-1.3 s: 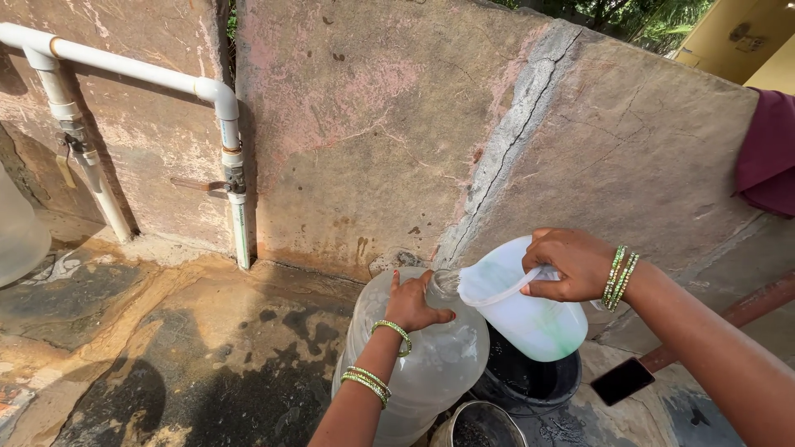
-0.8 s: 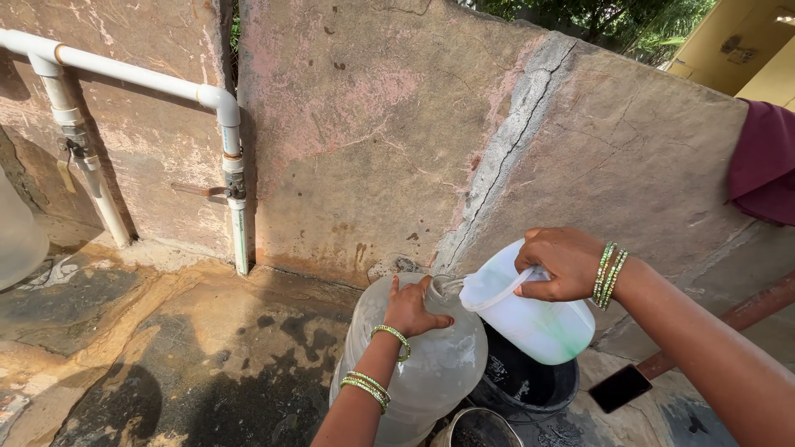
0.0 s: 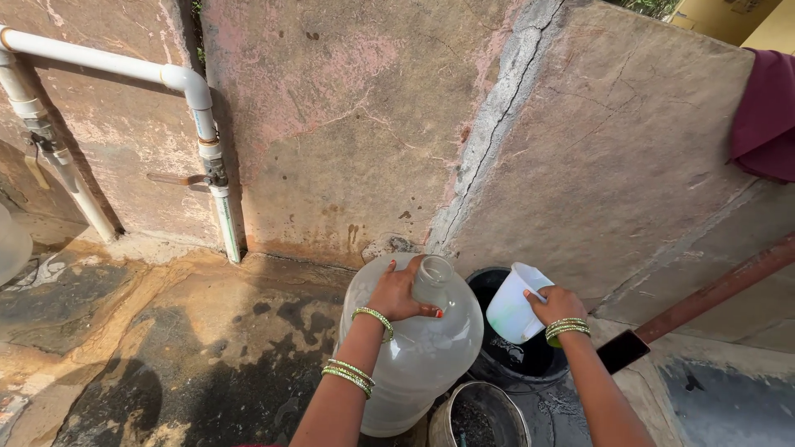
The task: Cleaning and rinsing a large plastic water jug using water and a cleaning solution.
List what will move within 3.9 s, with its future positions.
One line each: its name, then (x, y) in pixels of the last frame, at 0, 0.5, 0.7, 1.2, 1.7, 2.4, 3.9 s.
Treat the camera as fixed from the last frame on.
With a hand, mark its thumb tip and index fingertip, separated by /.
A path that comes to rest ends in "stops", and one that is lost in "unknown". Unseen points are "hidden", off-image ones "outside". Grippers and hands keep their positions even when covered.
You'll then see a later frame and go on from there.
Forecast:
large clear plastic water jug: (410, 341) (410, 341) (410, 341) (416, 316) (388, 354) (443, 275) (490, 227)
white plastic mug: (518, 303) (512, 333) (531, 357) stops
left hand: (440, 316)/(422, 255) (414, 273)/(410, 246) (346, 247)/(353, 247) (302, 255)/(286, 269) (297, 295)/(271, 317) (305, 249)/(290, 234) (368, 308)/(333, 188)
right hand: (524, 293)/(538, 295) (494, 329)/(508, 339) (456, 279)/(468, 263) (470, 236)/(484, 226) (536, 303)/(529, 332) (602, 283)/(584, 290) (599, 290)/(586, 279)

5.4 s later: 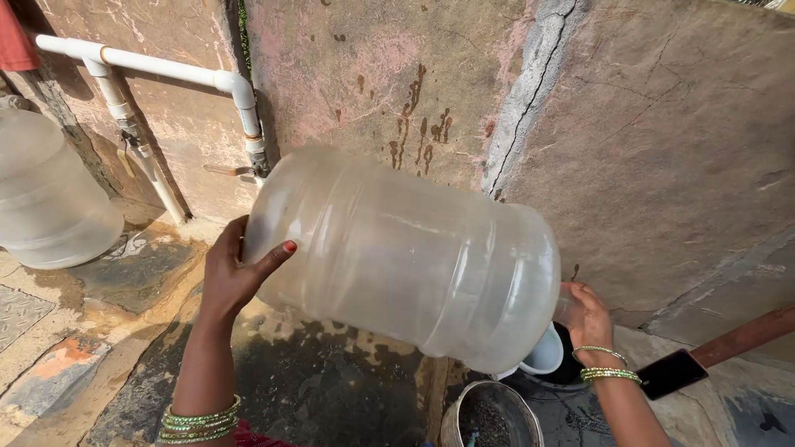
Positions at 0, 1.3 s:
large clear plastic water jug: (404, 261) (371, 311)
left hand: (293, 247)/(262, 235) (283, 268)/(228, 255)
right hand: (572, 288)/(561, 289) (531, 306)/(519, 310)

